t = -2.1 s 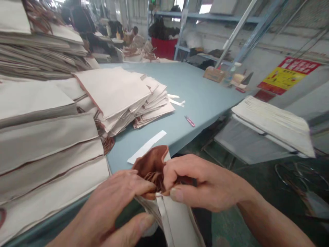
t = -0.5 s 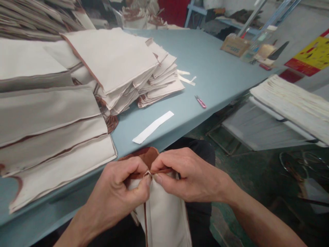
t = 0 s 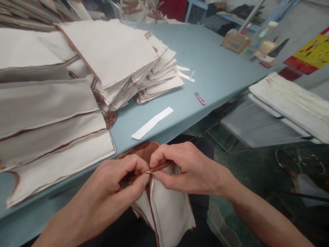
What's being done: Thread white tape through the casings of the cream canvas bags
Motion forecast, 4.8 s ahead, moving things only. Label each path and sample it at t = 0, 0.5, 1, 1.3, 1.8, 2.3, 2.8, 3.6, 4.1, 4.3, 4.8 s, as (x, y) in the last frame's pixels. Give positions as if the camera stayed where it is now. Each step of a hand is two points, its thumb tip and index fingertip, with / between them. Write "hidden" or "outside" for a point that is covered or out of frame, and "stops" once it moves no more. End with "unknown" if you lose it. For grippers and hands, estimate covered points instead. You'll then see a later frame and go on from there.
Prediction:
cream canvas bag with brown lining: (160, 200) (159, 197) (160, 198) (161, 203) (160, 202) (157, 207) (156, 200) (155, 190) (157, 190) (159, 188) (161, 187)
left hand: (146, 172)/(143, 188) (145, 176)/(141, 191) (148, 174)/(143, 192) (150, 179)/(145, 195) (151, 180)/(142, 198) (136, 176)/(130, 190) (137, 171)/(142, 180) (128, 176)/(148, 170) (132, 171)/(145, 169) (131, 172)/(144, 168) (139, 171)/(143, 174)
right hand: (157, 170)/(155, 174) (151, 172)/(151, 178) (157, 170)/(161, 181) (164, 172)/(162, 184) (160, 178)/(159, 182) (153, 170)/(153, 179) (151, 176)/(150, 174) (150, 174)/(150, 175) (131, 166)/(154, 167) (133, 170)/(154, 169) (150, 168)/(153, 171)

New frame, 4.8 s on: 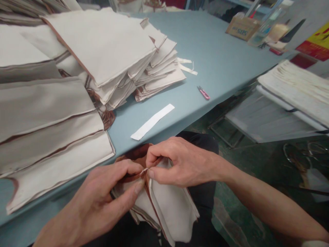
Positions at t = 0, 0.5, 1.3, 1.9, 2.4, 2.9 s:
cream canvas bag with brown lining: (162, 196) (164, 198) (162, 198) (159, 203) (157, 211) (146, 217)
left hand: (138, 177)/(142, 181) (141, 173)/(147, 175) (140, 174)/(142, 188) (140, 181)/(139, 195) (131, 184)/(133, 202) (129, 193)/(128, 213)
right hand: (149, 174)/(152, 177) (152, 174)/(155, 175) (150, 176)/(154, 178) (148, 181)/(150, 184) (146, 184)/(151, 192) (145, 193)/(151, 202)

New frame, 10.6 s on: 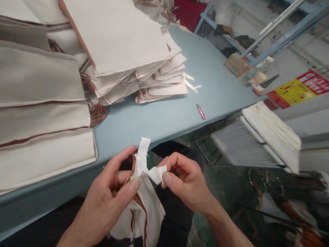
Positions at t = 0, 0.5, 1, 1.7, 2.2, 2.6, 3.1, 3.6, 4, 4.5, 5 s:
cream canvas bag with brown lining: (141, 209) (148, 218) (143, 213) (141, 217) (136, 213) (138, 210) (142, 216) (144, 217) (143, 211) (146, 215) (145, 212)
white fabric tape strip: (145, 168) (154, 186) (144, 187) (145, 171) (152, 186) (152, 186) (154, 186) (148, 201) (144, 195) (149, 199) (152, 202)
left hand: (143, 173)/(138, 156) (150, 193)/(136, 207) (146, 187)/(129, 207) (149, 183)/(149, 196) (139, 179)/(148, 187) (147, 182)/(148, 194) (151, 190)/(146, 202) (140, 196)/(131, 212) (137, 193)/(134, 212) (143, 197)/(134, 216) (142, 200)/(137, 210)
right hand: (158, 176)/(163, 177) (162, 176)/(166, 178) (157, 153)/(160, 162) (144, 175)/(144, 184) (147, 186)/(151, 194) (149, 184)/(154, 194) (150, 186)/(156, 195) (141, 202)/(154, 204) (145, 189)/(146, 197) (144, 196)/(142, 191) (140, 205)/(149, 201)

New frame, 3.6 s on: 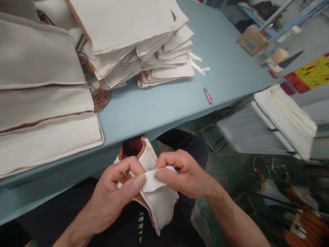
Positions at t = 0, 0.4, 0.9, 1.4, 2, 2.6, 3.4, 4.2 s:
cream canvas bag with brown lining: (150, 192) (149, 188) (152, 191) (151, 188) (123, 185) (123, 185) (123, 182) (124, 179)
white fabric tape strip: (153, 179) (150, 174) (154, 177) (157, 180) (141, 191) (146, 194) (142, 186) (139, 182)
left hand: (145, 174)/(138, 189) (142, 172)/(141, 188) (149, 175)/(141, 192) (147, 178)/(144, 187) (126, 187)/(120, 197) (126, 175)/(123, 199) (125, 178)/(119, 202) (123, 178)/(117, 200)
right hand: (146, 178)/(160, 182) (150, 169)/(151, 176) (149, 174)/(148, 171) (146, 182)/(154, 180) (137, 184)/(140, 192) (129, 197)/(141, 206) (133, 182)/(136, 191) (135, 176)/(134, 182)

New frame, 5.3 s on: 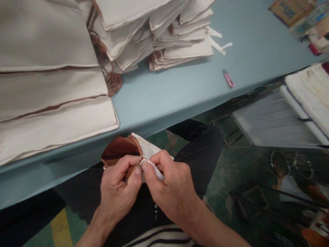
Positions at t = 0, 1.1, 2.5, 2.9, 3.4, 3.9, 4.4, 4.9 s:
cream canvas bag with brown lining: (136, 154) (134, 161) (139, 164) (138, 163) (137, 162) (140, 160) (141, 164) (140, 163)
white fabric tape strip: (153, 168) (152, 171) (154, 171) (154, 172) (155, 170) (160, 169) (163, 177) (163, 172)
left hand: (138, 165)/(146, 168) (136, 173)/(141, 173) (139, 168)/(143, 179) (139, 167)/(142, 181) (139, 165)/(140, 182) (147, 176)/(149, 173) (153, 180)/(152, 175) (153, 178)/(153, 173)
right hand: (148, 161)/(147, 169) (149, 164)/(149, 171) (149, 161)/(147, 173) (148, 164)/(146, 175) (148, 163)/(145, 173) (155, 161)/(151, 171) (160, 170)/(156, 176) (155, 164)/(152, 171)

